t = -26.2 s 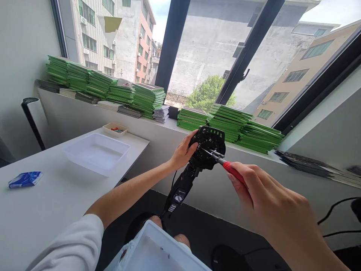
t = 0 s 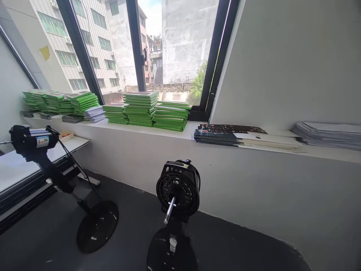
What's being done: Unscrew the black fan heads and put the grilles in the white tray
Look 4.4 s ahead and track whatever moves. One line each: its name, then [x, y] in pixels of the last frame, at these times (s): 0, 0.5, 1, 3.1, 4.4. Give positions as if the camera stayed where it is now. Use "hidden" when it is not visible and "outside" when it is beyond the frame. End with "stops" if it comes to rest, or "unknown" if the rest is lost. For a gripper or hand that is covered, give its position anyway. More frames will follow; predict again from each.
red-handled screwdriver: hidden hidden outside outside [197, 217]

